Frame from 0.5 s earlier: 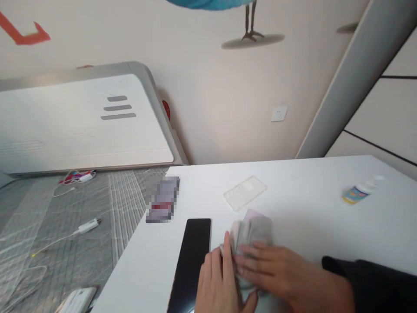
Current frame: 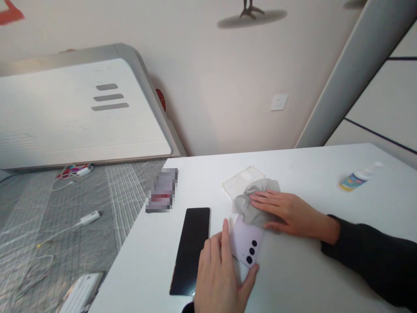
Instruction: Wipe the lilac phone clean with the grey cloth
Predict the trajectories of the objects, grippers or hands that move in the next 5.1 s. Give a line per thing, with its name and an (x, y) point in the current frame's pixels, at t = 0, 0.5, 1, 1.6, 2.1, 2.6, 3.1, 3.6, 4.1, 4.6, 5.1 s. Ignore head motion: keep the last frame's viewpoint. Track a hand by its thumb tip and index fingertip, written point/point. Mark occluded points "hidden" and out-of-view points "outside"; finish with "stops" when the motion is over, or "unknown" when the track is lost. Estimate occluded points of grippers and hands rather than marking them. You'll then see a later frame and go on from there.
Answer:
grey cloth: (255, 200) (252, 236) (249, 239) (255, 205) (255, 207) (254, 207) (255, 207) (256, 209) (253, 247) (257, 204) (250, 235)
lilac phone: (246, 238) (250, 205) (250, 206) (247, 237) (247, 237) (247, 237) (247, 236) (246, 237) (255, 206) (248, 235) (246, 240)
left hand: (247, 260)/(224, 223) (248, 262)/(227, 223) (248, 261)/(228, 222) (251, 260)/(228, 223) (262, 274)/(257, 246) (258, 272)/(255, 246) (257, 269)/(250, 245) (252, 262)/(235, 233) (248, 262)/(235, 231) (252, 262)/(233, 230) (245, 262)/(233, 231)
right hand: (260, 244)/(246, 217) (276, 278)/(252, 245) (278, 288)/(249, 247) (270, 222)/(258, 204) (270, 222)/(257, 206) (271, 224)/(258, 206) (272, 223)/(258, 204) (272, 249)/(255, 223) (278, 296)/(247, 247) (263, 246)/(249, 219) (268, 283)/(243, 239)

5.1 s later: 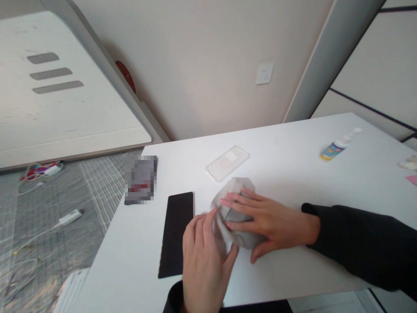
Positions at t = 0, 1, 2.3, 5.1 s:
grey cloth: (235, 212) (243, 211) (232, 232) (245, 249)
lilac phone: (230, 218) (226, 230) (247, 201) (257, 201)
left hand: (231, 236)/(217, 211) (223, 238)/(215, 226) (233, 245)/(233, 241) (241, 237)/(251, 234)
right hand: (252, 251)/(228, 217) (246, 242)/(231, 198) (249, 284)/(223, 228) (246, 284)/(249, 274)

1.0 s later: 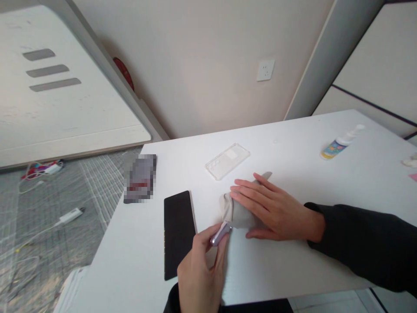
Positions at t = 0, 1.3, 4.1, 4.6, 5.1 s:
grey cloth: (242, 210) (231, 232) (244, 250) (266, 221) (248, 228)
lilac phone: (225, 230) (246, 200) (257, 201) (254, 238) (233, 244)
left hand: (222, 237)/(214, 226) (233, 245)/(232, 241) (241, 237)/(250, 234) (251, 246)/(255, 218) (233, 249)/(233, 231)
right hand: (245, 242)/(230, 197) (248, 285)/(222, 228) (245, 285)/(248, 275) (262, 210)/(259, 213) (243, 257)/(230, 228)

